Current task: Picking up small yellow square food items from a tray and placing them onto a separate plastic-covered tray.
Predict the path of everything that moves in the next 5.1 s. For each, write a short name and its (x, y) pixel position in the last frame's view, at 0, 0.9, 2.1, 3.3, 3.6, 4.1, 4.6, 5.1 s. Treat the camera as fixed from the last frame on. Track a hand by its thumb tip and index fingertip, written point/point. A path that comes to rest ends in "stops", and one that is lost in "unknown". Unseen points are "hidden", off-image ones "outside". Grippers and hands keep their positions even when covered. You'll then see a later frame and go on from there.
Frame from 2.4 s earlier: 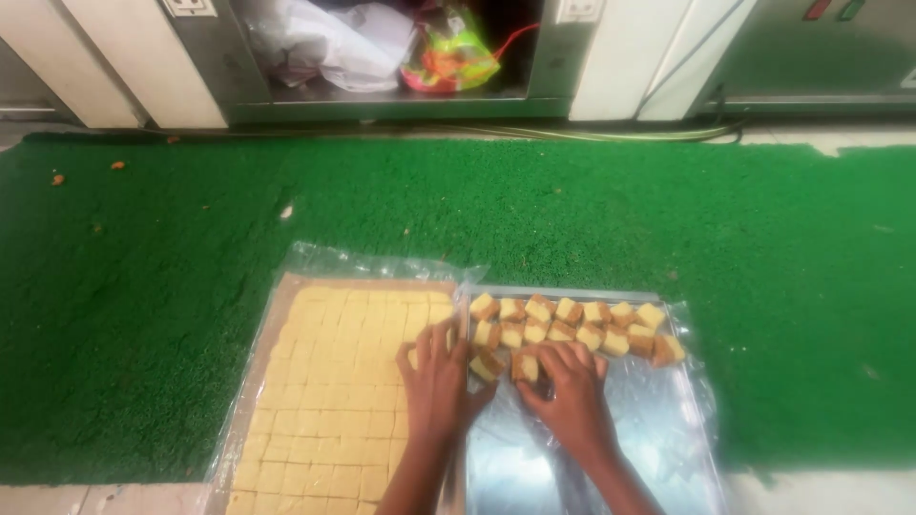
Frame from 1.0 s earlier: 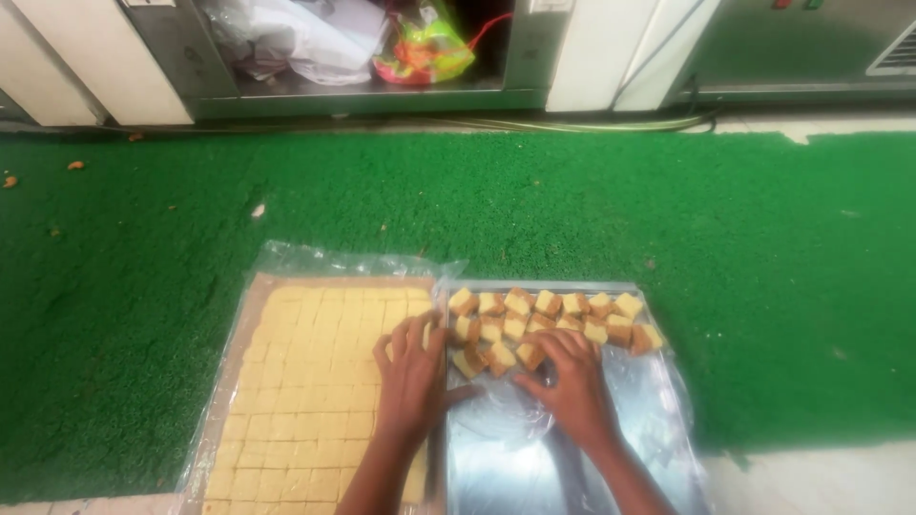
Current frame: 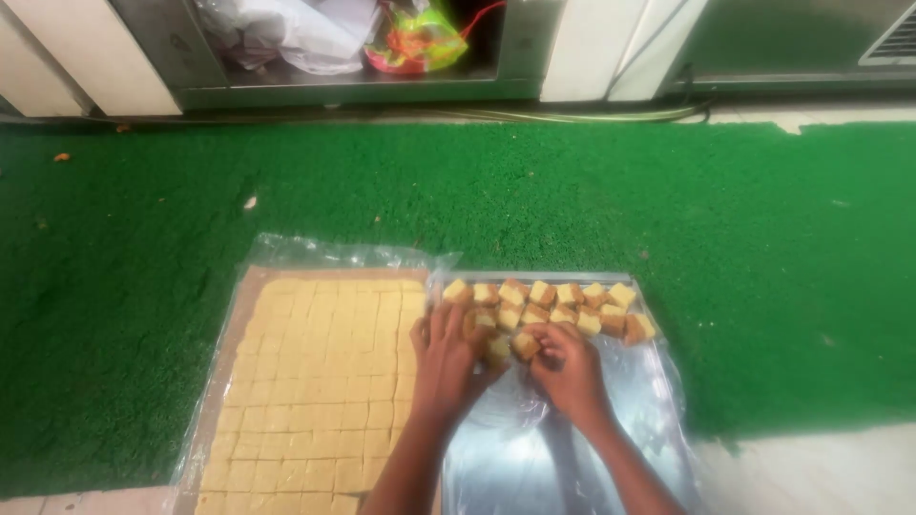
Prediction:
left hand: (504, 372)/(491, 338) (494, 378)/(461, 313) (415, 390)/(377, 341) outside/(344, 505) outside/(336, 505) outside/(333, 507) outside/(335, 511) outside/(326, 509)
right hand: (534, 358)/(528, 328) (526, 361)/(532, 331) (514, 366)/(516, 338) outside outside outside outside outside

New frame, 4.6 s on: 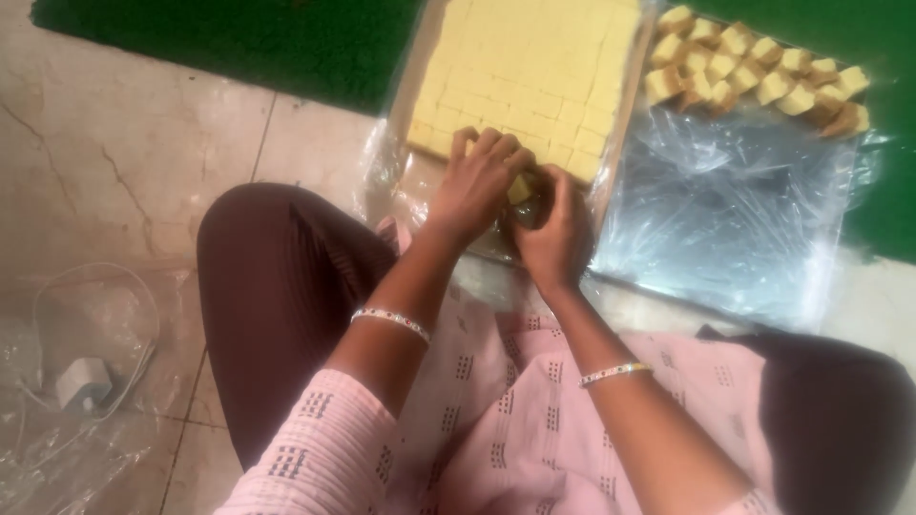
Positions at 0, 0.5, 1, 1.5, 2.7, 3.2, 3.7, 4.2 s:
yellow cake cube: (520, 189) (521, 184) (506, 190) (529, 194) (755, 122) (764, 108) (762, 107) (755, 111)
left hand: (509, 180)/(528, 172) (502, 184)/(525, 165) (497, 178)/(512, 153) (506, 187)/(521, 145) (731, 114)/(761, 76) (751, 104)/(771, 61) (753, 113)/(773, 73) (749, 115)/(772, 78)
right hand: (507, 204)/(541, 175) (517, 203)/(533, 178) (502, 223)/(530, 173) (541, 214)/(547, 175) (764, 133)/(795, 92) (780, 119)/(797, 80) (780, 108)/(810, 81) (776, 112)/(806, 95)

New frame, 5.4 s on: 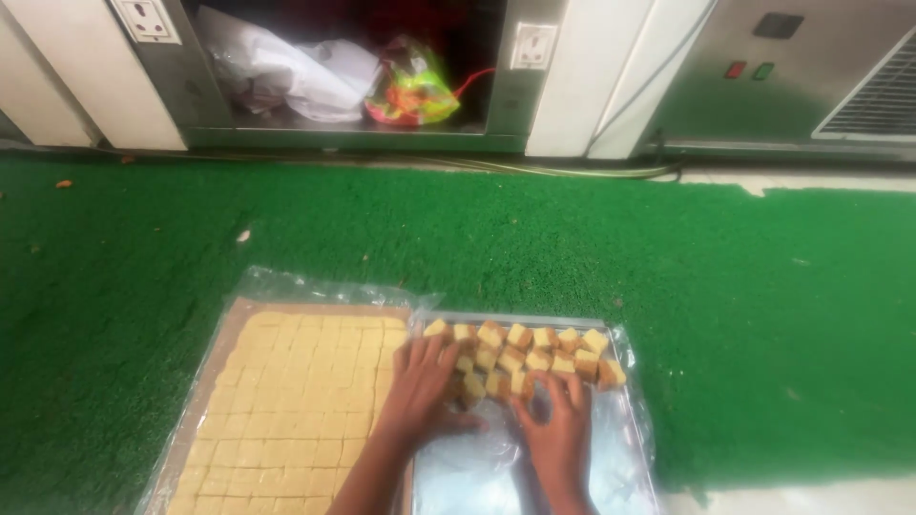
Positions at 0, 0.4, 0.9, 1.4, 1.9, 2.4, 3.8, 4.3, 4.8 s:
yellow cake cube: hidden hidden hidden outside outside outside outside (426, 442) (559, 398)
left hand: (477, 434)/(465, 345) (429, 461)/(395, 368) outside/(292, 469) outside outside outside outside (356, 476)/(371, 466) (493, 407)/(511, 400)
right hand: (515, 402)/(536, 377) (507, 414)/(516, 393) (349, 504)/(344, 498) outside outside outside outside (417, 450)/(433, 422) (545, 406)/(563, 385)

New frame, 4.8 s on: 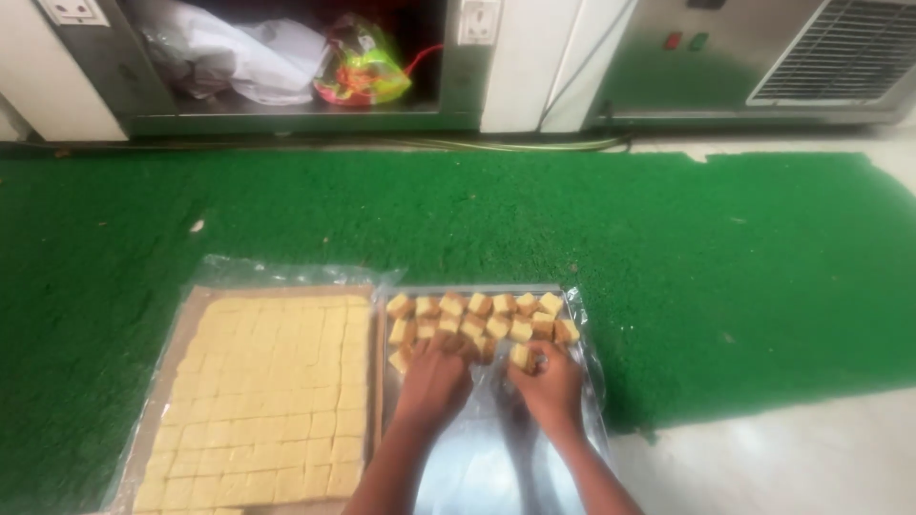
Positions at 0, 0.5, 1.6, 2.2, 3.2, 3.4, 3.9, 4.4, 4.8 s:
left hand: (459, 371)/(476, 363) (467, 348)/(488, 337) (483, 365)/(490, 347) (462, 386)/(463, 334) (477, 380)/(474, 343) (486, 374)/(482, 339) (497, 385)/(494, 352) (457, 430)/(457, 357) (358, 492)/(346, 425)
right hand: (510, 366)/(526, 346) (505, 372)/(515, 350) (506, 379)/(519, 347) (482, 382)/(499, 348) (496, 377)/(515, 343) (504, 382)/(522, 350) (504, 378)/(520, 347) (492, 397)/(508, 365) (365, 473)/(365, 458)

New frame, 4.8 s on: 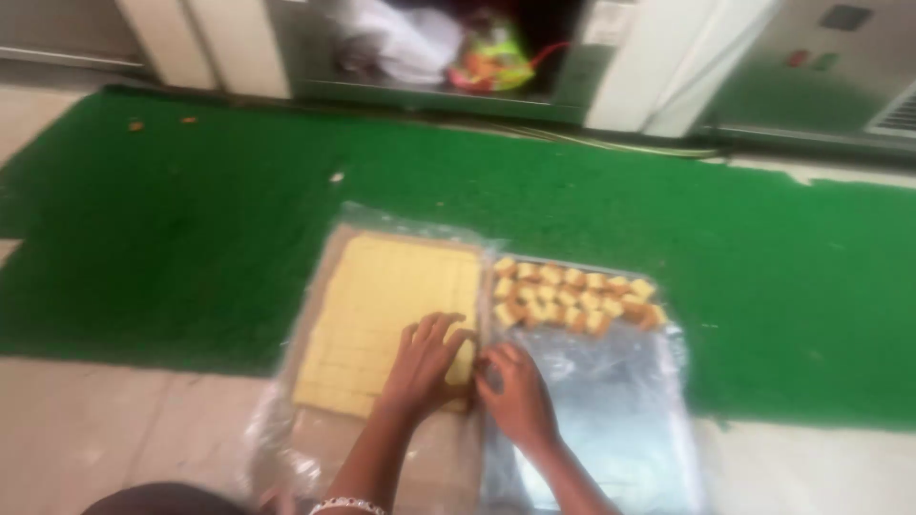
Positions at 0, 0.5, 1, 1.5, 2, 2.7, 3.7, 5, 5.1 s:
yellow cake cube: hidden (366, 410) (366, 410) (360, 420) (352, 431) (422, 377) (623, 321) stops
left hand: (471, 389)/(471, 334) (345, 432)/(350, 389) (331, 416)/(344, 393) (330, 402)/(348, 392) (331, 403)/(348, 386) (357, 390)/(380, 367) (575, 332)/(595, 315) (578, 342)/(601, 317) (576, 341)/(602, 319)
right hand: (481, 373)/(483, 362) (389, 435)/(390, 412) (370, 446)/(366, 401) (366, 444)/(364, 403) (340, 444)/(359, 396) (416, 383)/(426, 361) (624, 326)/(635, 311) (630, 332)/(628, 309) (630, 330)/(629, 309)

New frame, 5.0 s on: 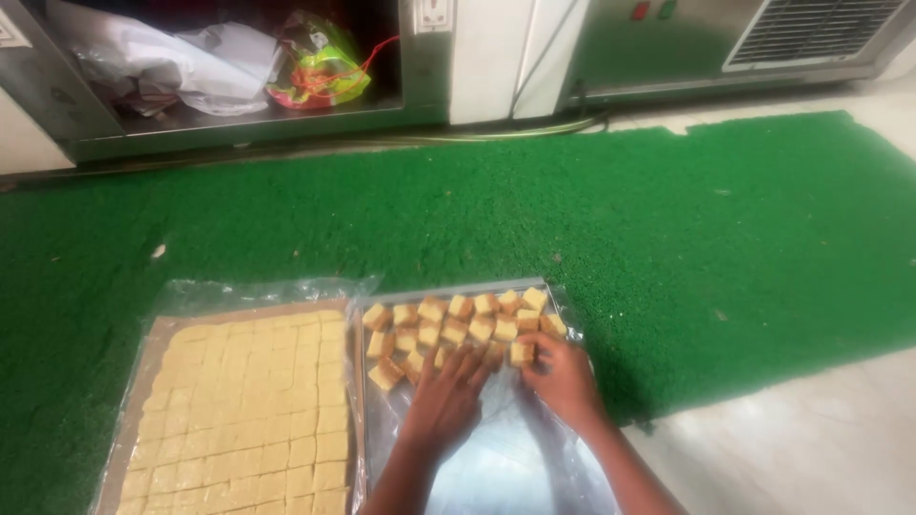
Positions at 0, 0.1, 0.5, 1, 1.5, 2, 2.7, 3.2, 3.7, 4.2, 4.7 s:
yellow cake cube: (522, 352) (522, 352) (519, 350) (521, 353) (503, 372) stops
left hand: (468, 395)/(489, 357) (466, 394)/(490, 359) (467, 397)/(493, 358) (470, 388)/(481, 344) (431, 406)/(418, 362) (310, 486)/(297, 440) outside outside outside outside outside
right hand: (522, 366)/(515, 340) (523, 364)/(516, 339) (517, 365)/(518, 341) (515, 367)/(522, 340) (502, 371)/(518, 350) (317, 481)/(334, 460) outside outside outside outside outside

